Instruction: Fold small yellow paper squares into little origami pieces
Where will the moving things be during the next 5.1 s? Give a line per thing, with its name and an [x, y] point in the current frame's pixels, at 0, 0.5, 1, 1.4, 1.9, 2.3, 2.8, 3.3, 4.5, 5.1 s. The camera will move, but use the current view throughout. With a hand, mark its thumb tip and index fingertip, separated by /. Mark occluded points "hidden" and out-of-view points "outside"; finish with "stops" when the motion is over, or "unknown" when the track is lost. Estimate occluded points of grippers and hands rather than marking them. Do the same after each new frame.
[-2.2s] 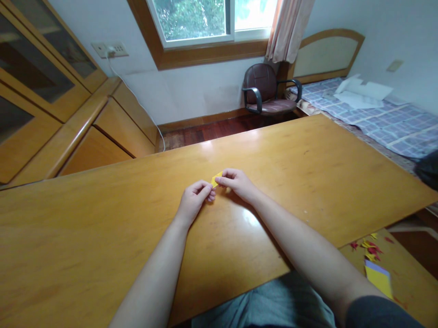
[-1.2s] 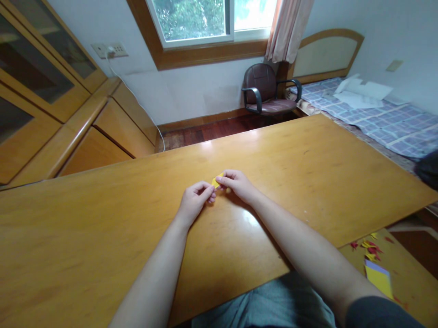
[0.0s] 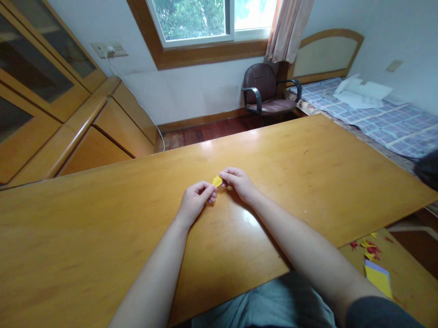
small folded yellow paper: [217, 181] [218, 181] [215, 179] [215, 179] [214, 176] [211, 174] [212, 176] stops
left hand: [216, 187]/[214, 193] [217, 187]/[215, 193] [215, 185]/[214, 191] [207, 181]/[211, 187] [212, 183]/[210, 183] [205, 180]/[204, 178] [207, 181]/[207, 180] [209, 183]/[205, 179] stops
right hand: [220, 174]/[222, 181] [220, 172]/[223, 180] [216, 177]/[220, 183] [217, 175]/[219, 182] [217, 176]/[218, 180] [215, 180]/[216, 164] [214, 183]/[215, 178] [214, 184]/[212, 180] [215, 184]/[214, 187] [214, 184]/[214, 184]

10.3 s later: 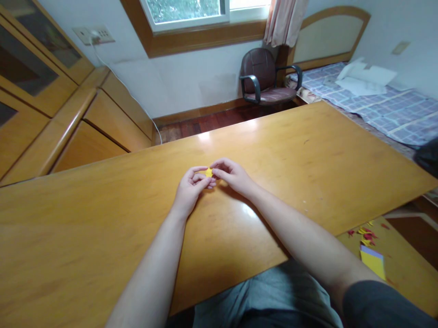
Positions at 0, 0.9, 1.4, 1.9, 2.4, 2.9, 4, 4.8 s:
left hand: [212, 179]/[207, 169] [213, 179]/[208, 171] [213, 179]/[208, 170] [211, 178]/[208, 170] [213, 179]/[208, 171] [212, 178]/[208, 170] [212, 178]/[210, 183] [214, 179]/[211, 184]
right hand: [213, 172]/[212, 169] [212, 174]/[213, 171] [212, 173]/[214, 170] [212, 174]/[213, 171] [213, 172]/[215, 168] [215, 169]/[217, 166] [211, 175]/[214, 164] [212, 173]/[217, 161]

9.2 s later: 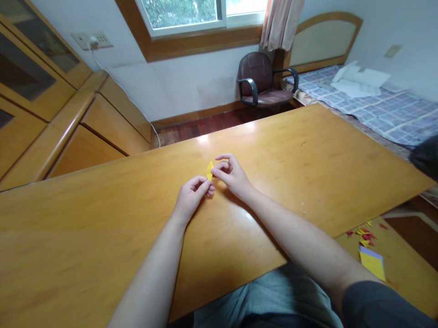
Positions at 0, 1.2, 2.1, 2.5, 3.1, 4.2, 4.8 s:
left hand: [211, 182]/[211, 187] [213, 183]/[210, 188] [212, 184]/[210, 190] [214, 184]/[211, 191] [212, 183]/[209, 189] [204, 178]/[204, 181] [207, 179]/[205, 179]
right hand: [212, 171]/[217, 161] [211, 173]/[215, 163] [211, 176]/[213, 163] [214, 170]/[219, 159] [210, 175]/[213, 161] [209, 178]/[207, 174] [210, 177]/[208, 179]

